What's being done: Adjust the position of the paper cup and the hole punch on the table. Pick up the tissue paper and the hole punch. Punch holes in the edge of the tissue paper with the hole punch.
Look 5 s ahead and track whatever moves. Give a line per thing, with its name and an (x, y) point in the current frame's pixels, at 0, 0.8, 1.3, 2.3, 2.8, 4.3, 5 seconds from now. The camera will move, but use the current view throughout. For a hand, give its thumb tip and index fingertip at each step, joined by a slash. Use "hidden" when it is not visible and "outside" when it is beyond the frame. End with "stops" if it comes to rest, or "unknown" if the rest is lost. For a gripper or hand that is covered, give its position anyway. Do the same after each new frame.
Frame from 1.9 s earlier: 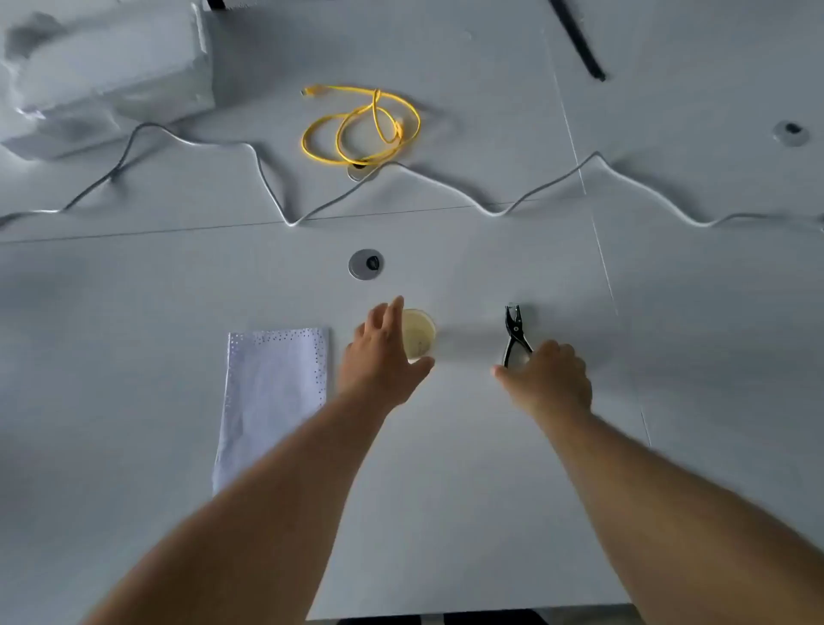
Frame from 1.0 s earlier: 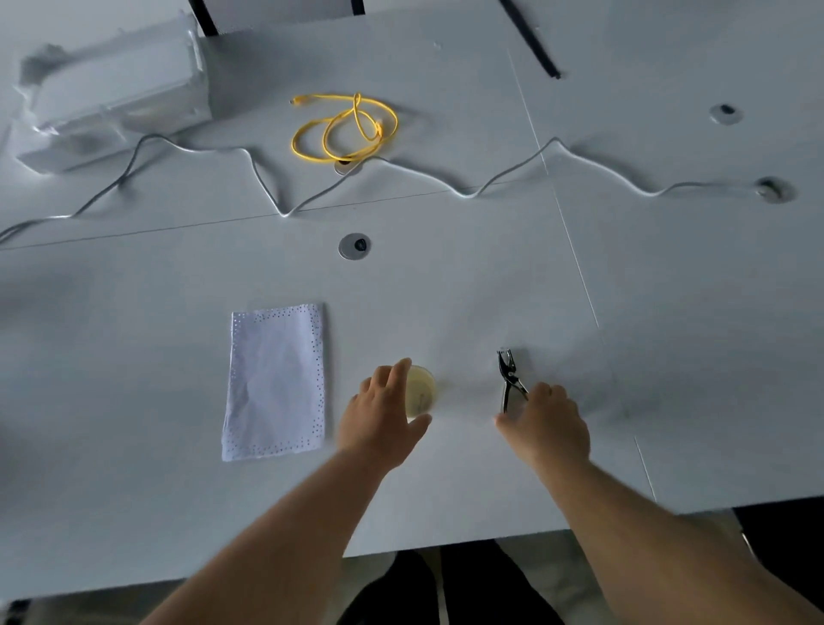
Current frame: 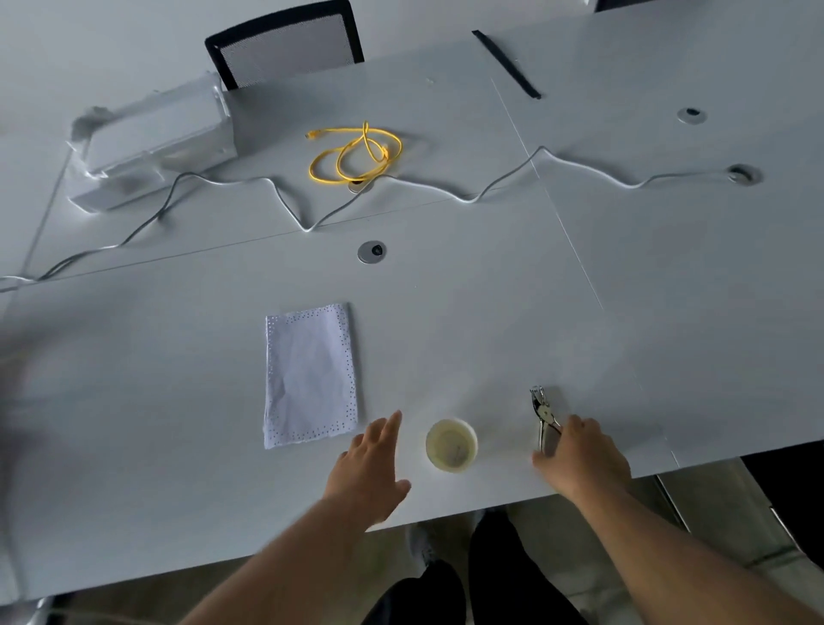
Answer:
metal hole punch: (546, 419) (523, 360) (463, 315) (435, 304) (432, 307) (511, 494) (480, 467)
white perforated tissue paper: (310, 375) (339, 370) (346, 315) (316, 252) (343, 267) (373, 392) (390, 416)
left hand: (414, 476)/(399, 403) (313, 411)/(282, 409) (297, 365)/(298, 363) (266, 310)/(283, 311) (297, 313)/(312, 317) (374, 505)/(385, 503) (389, 502)/(397, 500)
right hand: (530, 449)/(568, 433) (524, 368)/(540, 388) (446, 347)/(449, 342) (429, 326)/(423, 332) (432, 329)/(424, 334) (504, 502)/(521, 515) (468, 472)/(493, 480)

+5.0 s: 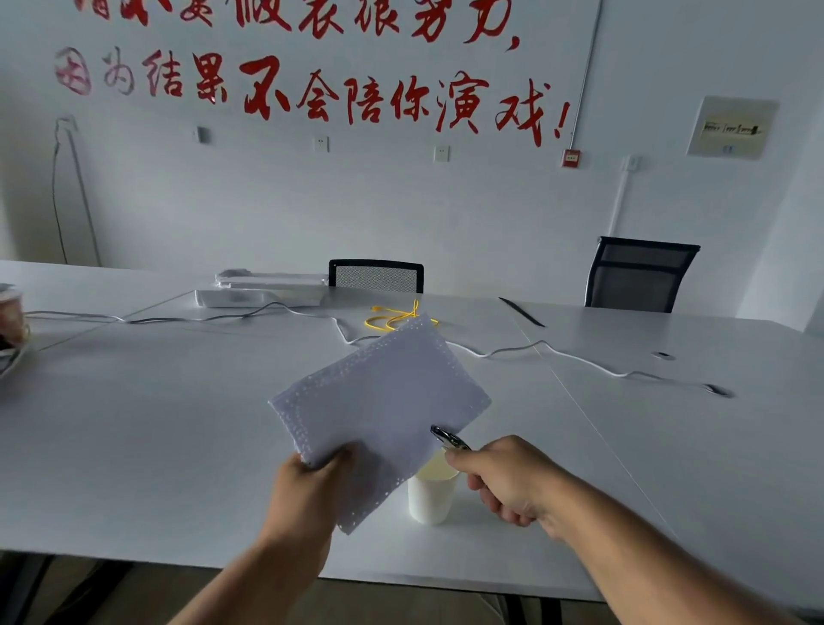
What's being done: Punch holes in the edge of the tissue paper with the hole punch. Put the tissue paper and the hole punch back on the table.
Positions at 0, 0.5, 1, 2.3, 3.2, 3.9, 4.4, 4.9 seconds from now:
metal hole punch: (462, 450) (479, 459) (460, 448) (461, 458) (476, 461) (463, 454) (538, 488) (556, 487)
white perforated tissue paper: (380, 415) (384, 410) (387, 411) (388, 410) (383, 411) (263, 429) (251, 445) (252, 448)
left hand: (358, 450)/(363, 471) (362, 449)/(368, 460) (363, 455)/(367, 463) (365, 451)/(373, 457) (357, 455)/(362, 476) (275, 469)/(270, 441) (271, 479)/(273, 481) (353, 478)/(353, 473)
right hand: (449, 449)/(475, 480) (464, 440)/(480, 481) (452, 442)/(471, 483) (455, 447)/(472, 488) (469, 445)/(478, 487) (467, 455)/(503, 477) (533, 497)/(552, 514) (540, 482)/(584, 500)

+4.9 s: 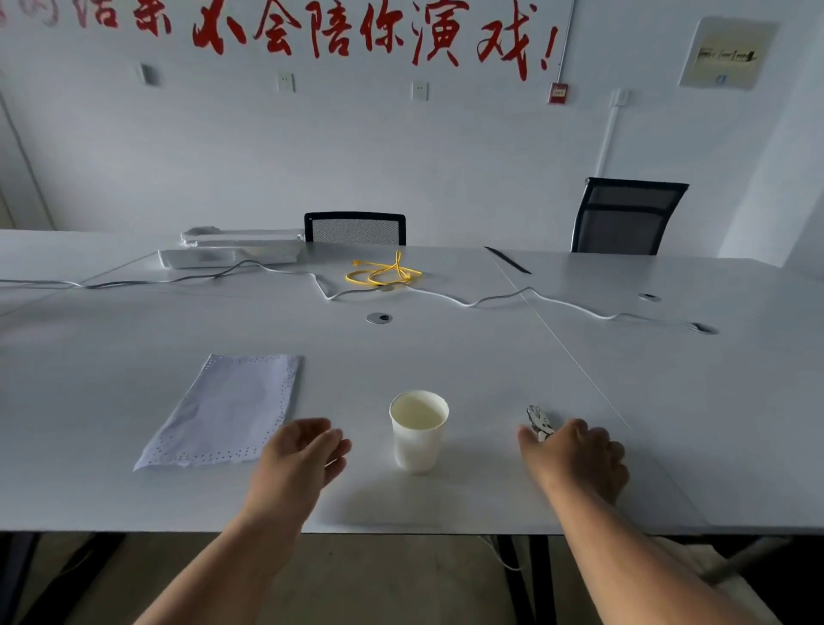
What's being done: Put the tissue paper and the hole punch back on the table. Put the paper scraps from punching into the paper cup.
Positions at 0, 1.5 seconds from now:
metal hole punch: (546, 430) (546, 464)
left hand: (336, 434)/(336, 429) (384, 511)/(422, 544)
right hand: (529, 427)/(573, 441) (426, 527)/(406, 517)

